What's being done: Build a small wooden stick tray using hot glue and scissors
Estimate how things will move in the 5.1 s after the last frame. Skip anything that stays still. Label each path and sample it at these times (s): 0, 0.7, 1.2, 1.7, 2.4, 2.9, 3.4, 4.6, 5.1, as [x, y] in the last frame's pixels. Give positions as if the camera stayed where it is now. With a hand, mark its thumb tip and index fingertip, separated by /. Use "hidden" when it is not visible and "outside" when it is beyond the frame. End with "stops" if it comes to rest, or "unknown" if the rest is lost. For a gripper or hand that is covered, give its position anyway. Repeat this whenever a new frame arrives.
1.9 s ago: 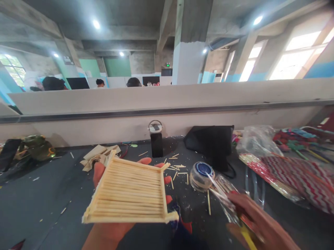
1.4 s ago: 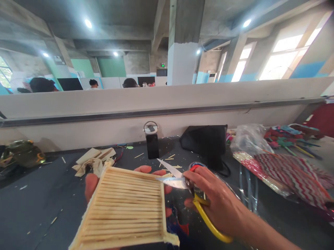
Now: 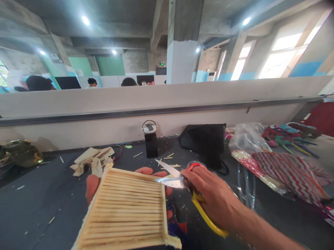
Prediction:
left hand: [96, 175]/[151, 171] [95, 175]/[151, 171] [96, 174]/[150, 170] [95, 173]/[150, 169] [87, 173]/[147, 167] [89, 177]/[149, 170] [89, 176]/[149, 170] unknown
right hand: [198, 192]/[180, 178] [199, 190]/[181, 176] [200, 191]/[180, 172] [198, 190]/[179, 172] [199, 188]/[178, 167] [194, 187]/[175, 167] [195, 186]/[178, 170] [194, 186]/[175, 171] [196, 187]/[178, 172]

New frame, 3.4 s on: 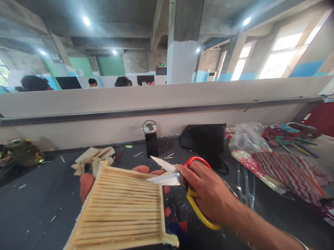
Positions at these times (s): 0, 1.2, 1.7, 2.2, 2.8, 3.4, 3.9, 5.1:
wooden stick tray: [124, 207] hidden hidden [116, 209] [136, 195] [151, 203] [146, 180] [129, 177]
red and yellow handled scissors: [183, 180] [182, 180] [184, 181] [185, 179] [183, 177] [171, 169] [173, 162] [179, 207]
right hand: [194, 185]/[176, 169] [192, 185]/[174, 170] [195, 186]/[176, 171] [197, 183]/[178, 170] [168, 186]/[169, 164] [159, 175]/[159, 171] [159, 160]/[161, 157] [175, 228]/[168, 199]

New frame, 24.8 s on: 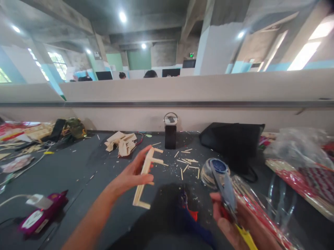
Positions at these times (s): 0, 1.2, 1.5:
wooden stick tray: [145, 175] [165, 189] [164, 192]
red and yellow handled scissors: [232, 212] [181, 172] [193, 176]
left hand: [153, 176]/[152, 149] [155, 156]/[177, 156] [158, 158]/[193, 194]
right hand: [219, 214]/[215, 198] [190, 182]/[176, 160] [205, 180]/[186, 165]

